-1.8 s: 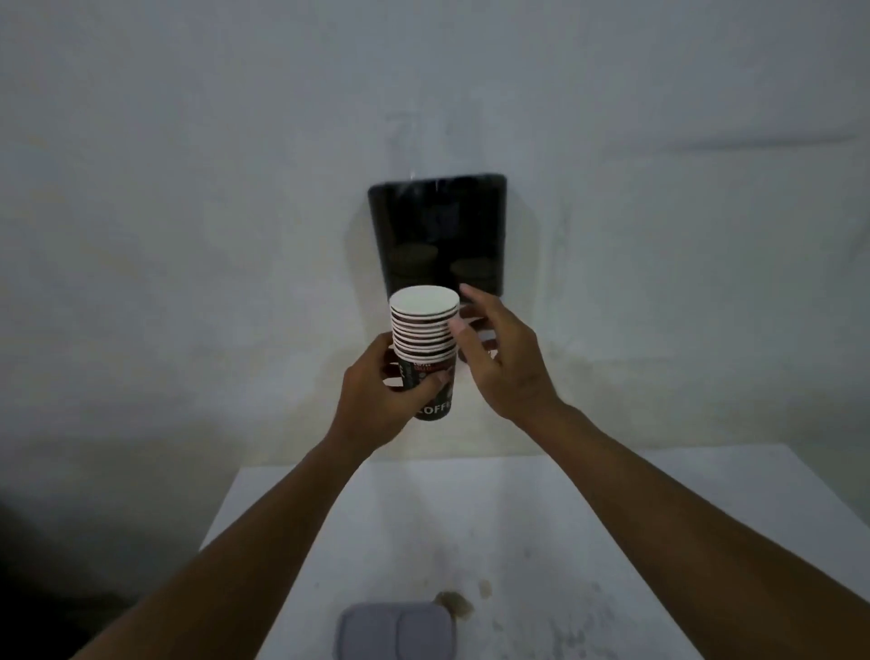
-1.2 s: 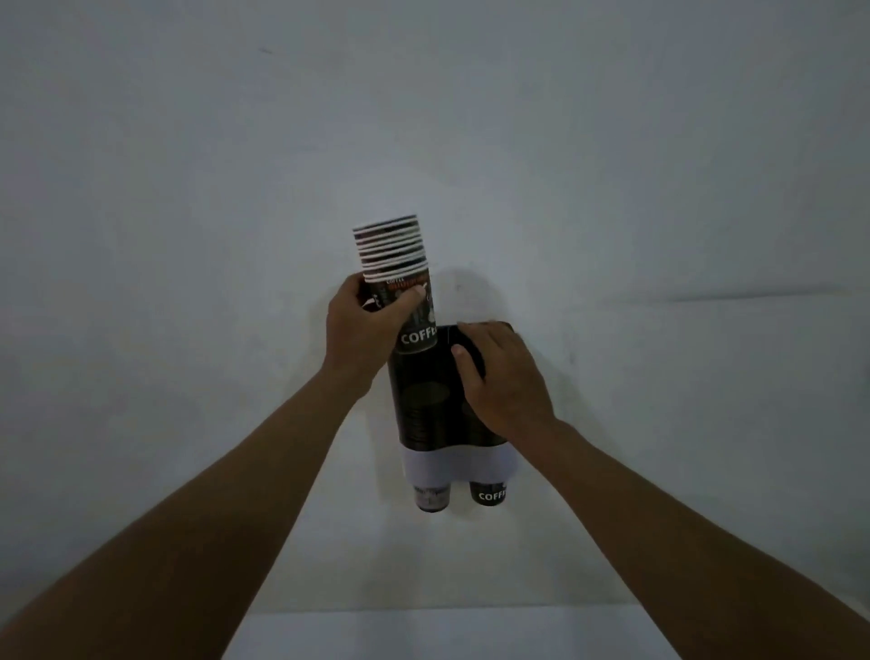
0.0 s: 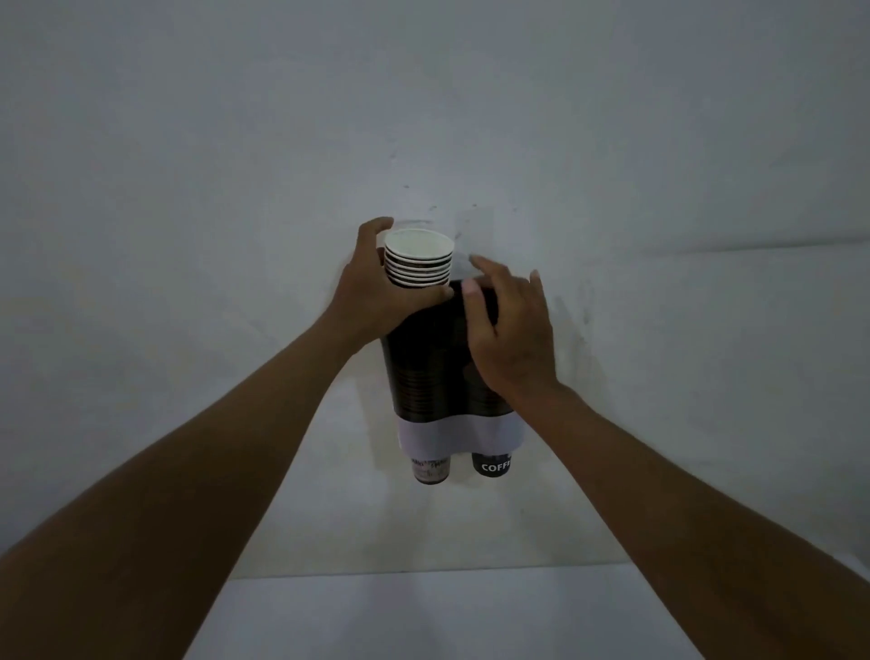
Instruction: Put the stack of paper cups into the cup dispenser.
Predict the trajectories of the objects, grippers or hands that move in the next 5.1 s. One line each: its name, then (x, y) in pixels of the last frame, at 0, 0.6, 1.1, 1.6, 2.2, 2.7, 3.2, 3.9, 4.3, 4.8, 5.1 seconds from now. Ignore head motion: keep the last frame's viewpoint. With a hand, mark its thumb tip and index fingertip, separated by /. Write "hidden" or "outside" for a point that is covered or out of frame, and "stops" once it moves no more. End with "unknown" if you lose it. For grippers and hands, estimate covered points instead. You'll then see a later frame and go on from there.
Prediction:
stack of maroon paper cups: (419, 259) (418, 257) (428, 243) (460, 218) (486, 224) (495, 227) (497, 231) (486, 275) (482, 286) (487, 300) hidden
short stack of black coffee paper cups: (412, 277) (408, 291) (410, 289) (418, 292) (421, 297) (419, 295) (417, 300) hidden hidden hidden hidden
left hand: (456, 293)/(397, 223) (441, 294)/(420, 254) (438, 294)/(424, 268) (425, 287)/(422, 272) (417, 281)/(416, 288) (441, 300)/(419, 303) (393, 285)/(404, 286) (473, 325)/(448, 299) (474, 323)/(447, 304) (473, 322)/(442, 320) (454, 341)/(430, 291)
right hand: (469, 284)/(470, 262) (397, 263)/(431, 221) (406, 243)/(435, 216) (452, 206)/(494, 172) (472, 213)/(532, 164) (482, 215)/(547, 169) (476, 223)/(544, 172) (463, 287)/(502, 240) (464, 288)/(490, 269) (474, 291)/(485, 324) (485, 308)/(486, 282)

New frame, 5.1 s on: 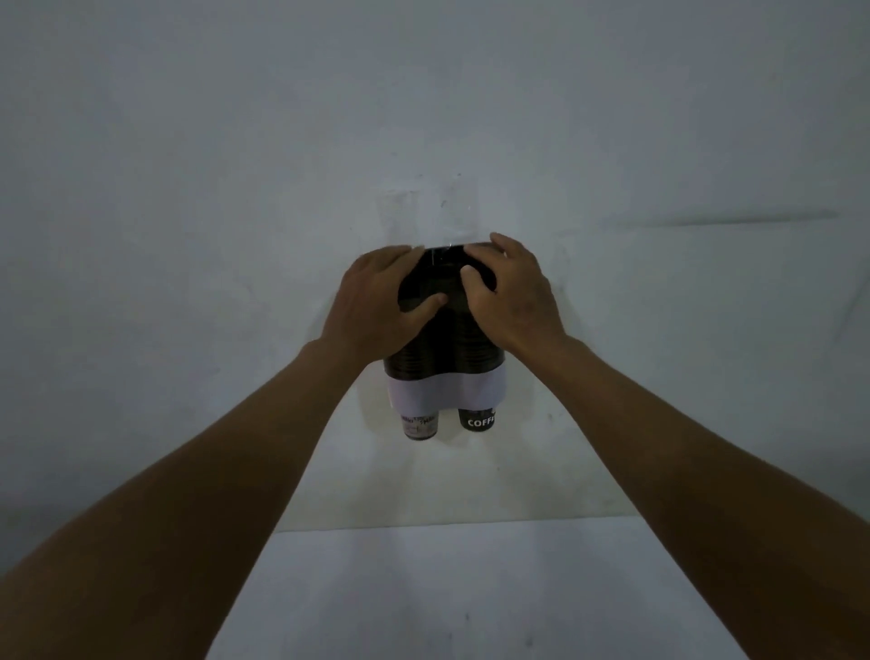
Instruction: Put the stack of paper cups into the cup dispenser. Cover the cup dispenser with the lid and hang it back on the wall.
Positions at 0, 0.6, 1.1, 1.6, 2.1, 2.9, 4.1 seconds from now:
lavender dispenser lid: hidden outside outside outside (399, 600) (449, 282) (434, 248)
left hand: (438, 298)/(417, 253) (396, 510)/(381, 461) outside/(380, 651) outside (395, 644)/(384, 554) (440, 324)/(416, 244) (425, 278)/(406, 247)
right hand: (468, 267)/(470, 245) (418, 501)/(428, 459) outside/(408, 653) outside (422, 649)/(430, 550) (472, 330)/(477, 247) (456, 269)/(445, 247)

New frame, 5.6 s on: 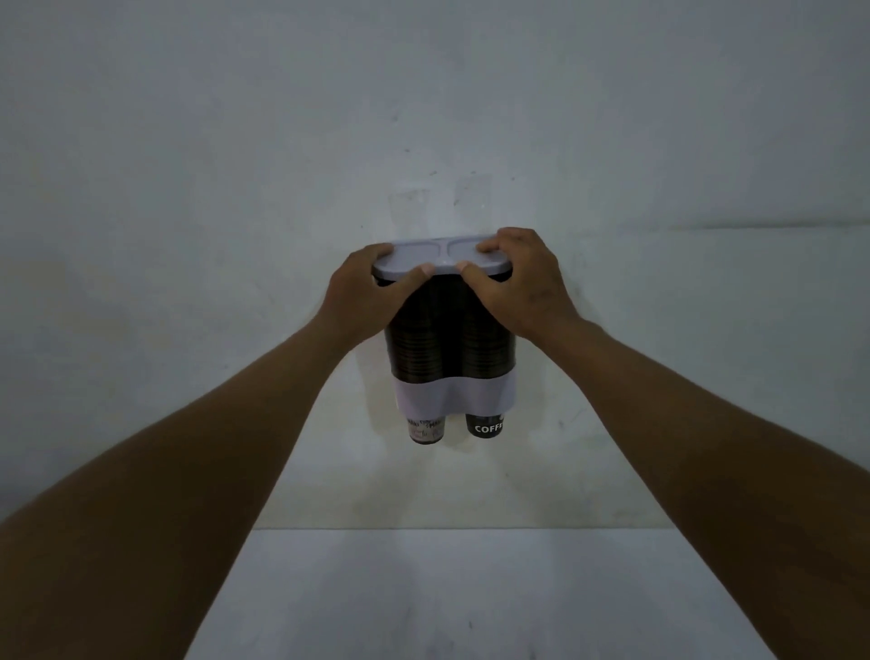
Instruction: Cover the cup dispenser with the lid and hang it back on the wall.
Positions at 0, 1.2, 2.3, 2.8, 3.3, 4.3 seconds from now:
left hand: (430, 272)/(392, 249) (446, 444)/(399, 416) (453, 429)/(415, 417) (445, 434)/(414, 414) stops
right hand: (463, 268)/(479, 256) (502, 440)/(525, 413) (468, 426)/(490, 409) (466, 427)/(489, 410) (465, 429)/(491, 414) (472, 433)/(496, 415)

